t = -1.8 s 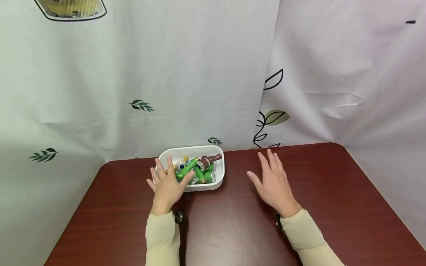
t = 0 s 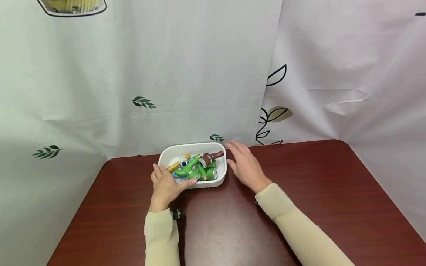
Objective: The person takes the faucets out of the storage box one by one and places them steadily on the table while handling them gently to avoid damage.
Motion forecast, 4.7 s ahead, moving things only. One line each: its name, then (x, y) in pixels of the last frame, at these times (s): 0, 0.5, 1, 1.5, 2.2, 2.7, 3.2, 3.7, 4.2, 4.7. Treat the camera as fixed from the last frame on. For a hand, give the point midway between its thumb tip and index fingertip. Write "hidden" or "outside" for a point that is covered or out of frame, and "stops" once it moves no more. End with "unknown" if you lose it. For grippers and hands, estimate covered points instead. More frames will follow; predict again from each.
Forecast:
right hand: (224, 153) (218, 153) (215, 155) (213, 158) (214, 158) (214, 159) (215, 160) (215, 159) (218, 158) (224, 156)

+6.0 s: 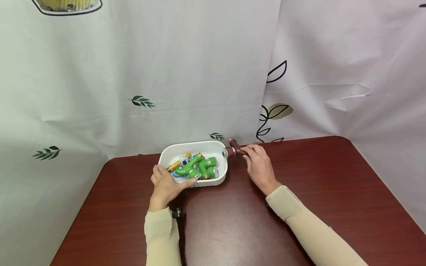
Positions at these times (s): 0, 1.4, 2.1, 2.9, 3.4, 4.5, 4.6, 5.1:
brown faucet: (234, 150) (238, 158) stops
right hand: (240, 152) (246, 159) (245, 164) (243, 169) (244, 170) (246, 171) (246, 172) (248, 165)

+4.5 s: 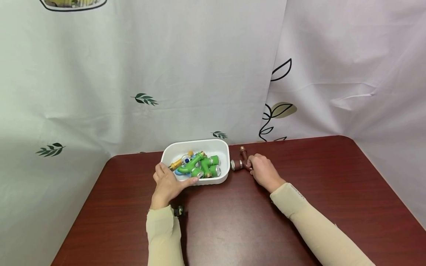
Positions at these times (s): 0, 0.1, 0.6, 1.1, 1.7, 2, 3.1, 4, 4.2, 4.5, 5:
right hand: (249, 170) (249, 171) (250, 164) (240, 156) (224, 159) (217, 161) (197, 169) (191, 172) (190, 173) (190, 176) (193, 176)

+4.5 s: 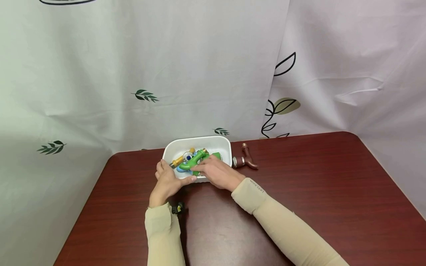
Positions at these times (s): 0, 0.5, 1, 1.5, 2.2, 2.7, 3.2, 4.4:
green faucet: (195, 160) (200, 160) (203, 160) (203, 162) (204, 163) (205, 164) (206, 165) (211, 162)
right hand: (191, 173) (195, 173) (196, 172) (201, 166) (207, 168) (205, 169) (204, 170) (213, 164)

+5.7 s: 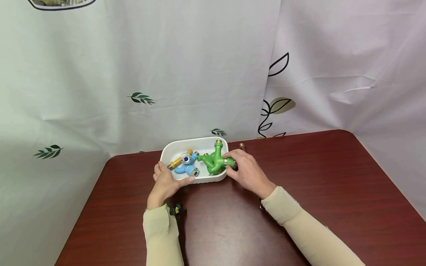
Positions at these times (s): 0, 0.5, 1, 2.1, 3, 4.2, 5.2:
green faucet: (219, 161) (223, 161) (229, 161) (240, 161) (252, 158) (263, 158) (264, 160)
right hand: (223, 163) (228, 164) (234, 165) (246, 164) (258, 160) (269, 159) (269, 160)

